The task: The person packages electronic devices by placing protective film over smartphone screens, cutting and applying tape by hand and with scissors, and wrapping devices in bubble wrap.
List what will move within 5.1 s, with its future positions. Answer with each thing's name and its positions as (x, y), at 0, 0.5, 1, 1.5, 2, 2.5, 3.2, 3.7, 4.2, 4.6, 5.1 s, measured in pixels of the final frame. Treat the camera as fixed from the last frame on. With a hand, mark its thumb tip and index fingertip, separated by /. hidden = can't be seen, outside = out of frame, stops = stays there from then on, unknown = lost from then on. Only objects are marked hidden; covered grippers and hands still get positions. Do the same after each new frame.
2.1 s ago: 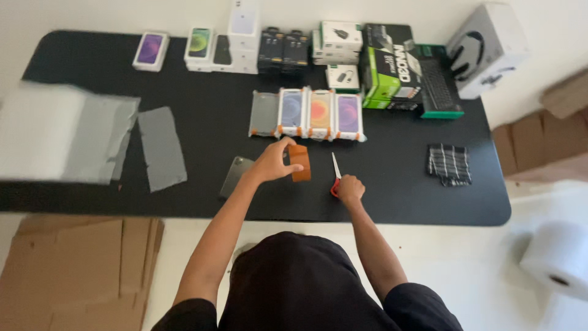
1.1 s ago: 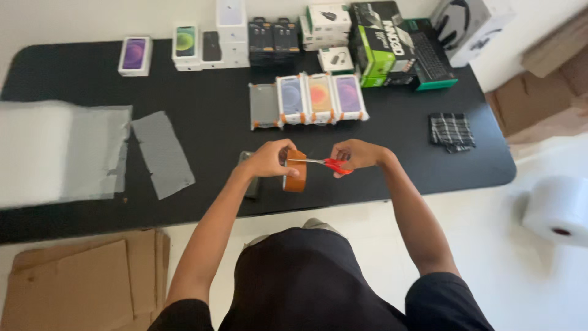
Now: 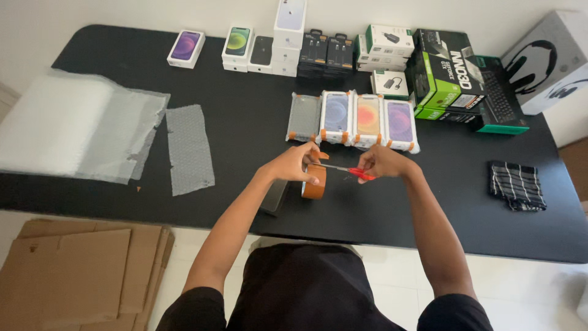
orange tape roll: (314, 181) (325, 181) (329, 176) (317, 174) (312, 176) stops
left hand: (320, 185)/(320, 158) (337, 189)/(340, 152) (342, 176)/(345, 156) (321, 175)/(329, 163) (279, 200)/(251, 180) (237, 200)/(221, 186) (260, 216)/(254, 200) (285, 200)/(277, 187) (295, 184)/(283, 165) (167, 165)/(188, 164) (129, 173)/(126, 170)
right hand: (360, 188)/(357, 176) (366, 185)/(368, 174) (355, 164)/(355, 152) (342, 164)/(337, 161) (322, 176)/(323, 173) (327, 185)/(330, 185) (326, 182)/(336, 190) (331, 181)/(337, 183) (272, 171)/(271, 168) (192, 163)/(192, 159) (148, 170)/(148, 165)

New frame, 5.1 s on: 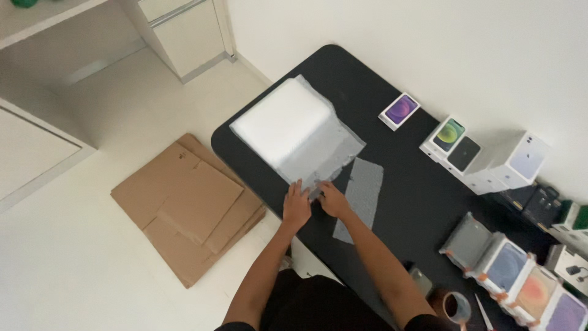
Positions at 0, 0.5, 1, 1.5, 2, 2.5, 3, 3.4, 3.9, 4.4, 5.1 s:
narrow bubble wrap strip: (361, 198) (361, 198) (361, 198) (361, 198) (361, 198) (370, 226) (383, 228) (475, 237) (434, 220) (426, 184) (423, 180)
bubble wrap roll with loose end: (294, 133) (290, 133) (287, 134) (295, 142) (304, 151) stops
left hand: (311, 199)/(308, 191) (298, 184)/(299, 184) (280, 149)/(275, 149) (255, 139)/(242, 138) (341, 212)/(341, 209) (353, 224)/(354, 220) (333, 217)/(335, 212) (391, 255)/(401, 239) (390, 186)/(418, 190) (398, 180)/(374, 165) (385, 240)/(389, 222)
right hand: (314, 193)/(314, 186) (316, 176)/(325, 175) (312, 189)/(327, 180) (361, 193)/(361, 182) (389, 245)/(393, 237) (381, 268)/(389, 268) (399, 255)/(402, 254) (485, 252)/(487, 243) (484, 235)/(482, 222) (463, 209)/(464, 200) (419, 249)/(432, 242)

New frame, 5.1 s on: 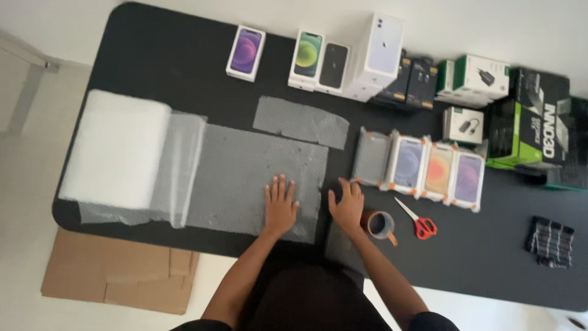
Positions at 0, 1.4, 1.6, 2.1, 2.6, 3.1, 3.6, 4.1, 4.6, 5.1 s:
black phone box: (339, 246) (357, 220) (341, 211) (346, 203) (347, 204) (342, 201) (343, 194) stops
left hand: (297, 202)/(293, 182) (316, 254)/(310, 231) (327, 259)/(326, 236) (331, 250)/(334, 233) (326, 238)/(327, 224) (321, 245)/(319, 223) (322, 241)/(319, 221) (313, 219)/(309, 202) (315, 214)/(309, 191) (315, 216)/(310, 191)
right hand: (330, 192)/(338, 178) (345, 240)/(376, 214) (341, 235)/(358, 199) (348, 223)/(355, 198) (347, 215)/(364, 195) (340, 191)/(358, 171) (339, 227)/(359, 205) (341, 218)/(359, 197) (344, 218)/(364, 196) (346, 216)/(366, 196)

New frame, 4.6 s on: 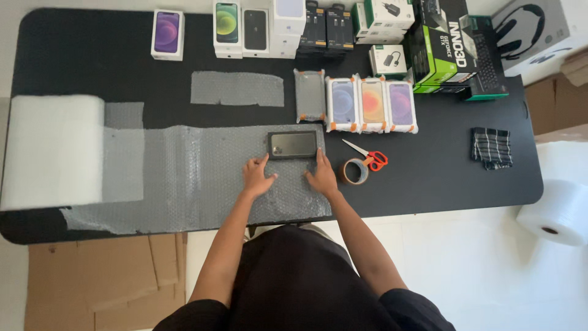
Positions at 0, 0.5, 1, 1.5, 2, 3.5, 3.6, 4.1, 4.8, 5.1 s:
red-handled scissors: (368, 155) (368, 155) (368, 157) (380, 161) (281, 197) (269, 212) (270, 220) (272, 249) stops
left hand: (277, 175)/(267, 156) (277, 177)/(268, 156) (276, 184)/(271, 170) (267, 213)/(261, 199) (259, 231)/(260, 215) (252, 243)/(255, 217) (252, 242)/(255, 217) (257, 221)/(256, 210) (266, 217)/(264, 213) (266, 215)/(263, 213)
right hand: (305, 172)/(319, 148) (307, 171)/(321, 148) (373, 167)/(375, 157) (380, 172)/(386, 167) (285, 203)/(283, 199) (271, 218)/(270, 218) (273, 228)/(271, 226) (274, 258)/(272, 256) (272, 259)/(272, 264) (275, 260)/(271, 264)

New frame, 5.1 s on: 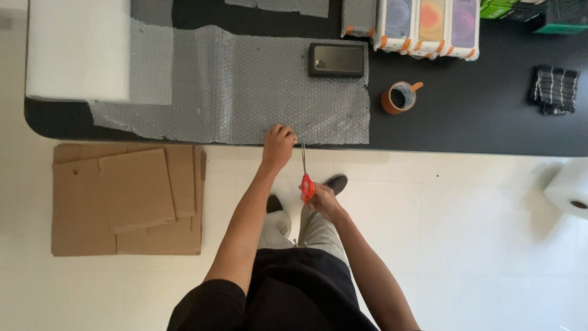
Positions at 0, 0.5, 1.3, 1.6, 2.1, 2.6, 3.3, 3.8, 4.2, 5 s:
red-handled scissors: (306, 176) (303, 171) (301, 166) (301, 163) (300, 163) (300, 157) (301, 146) (301, 140) (302, 139) (303, 126)
left hand: (297, 142)/(294, 140) (295, 139)/(294, 140) (294, 142)/(293, 138) (294, 140)/(293, 141) (295, 140)/(295, 139) (297, 139)/(295, 140) (297, 142)/(297, 140) (295, 142)/(296, 140) (296, 149)/(296, 146) (292, 157)/(295, 149)
right hand: (305, 184)/(301, 189) (304, 179)/(299, 184) (302, 173)/(296, 177) (300, 168)/(294, 174) (298, 168)/(294, 174) (296, 160)/(295, 169) (300, 151)/(297, 158) (298, 141)/(297, 152) (298, 139)/(298, 151) (298, 128)/(297, 141)

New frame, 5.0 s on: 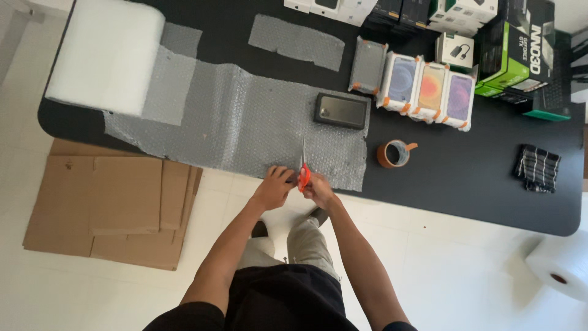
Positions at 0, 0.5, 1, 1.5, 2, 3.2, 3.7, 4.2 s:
red-handled scissors: (304, 165) (307, 149) (308, 138) (306, 140) (304, 141) (305, 121) (318, 129) (404, 142)
left hand: (289, 192)/(294, 185) (289, 192)/(298, 184) (295, 192)/(304, 179) (298, 146)/(289, 128) (299, 157)/(293, 134) (299, 153)/(290, 134) (292, 139)/(279, 118) (309, 135)/(305, 121)
right hand: (300, 167)/(297, 178) (304, 149)/(299, 161) (306, 139)/(301, 150) (304, 139)/(299, 152) (300, 142)/(298, 153) (302, 120)/(297, 130) (317, 134)/(315, 141) (406, 152)/(411, 145)

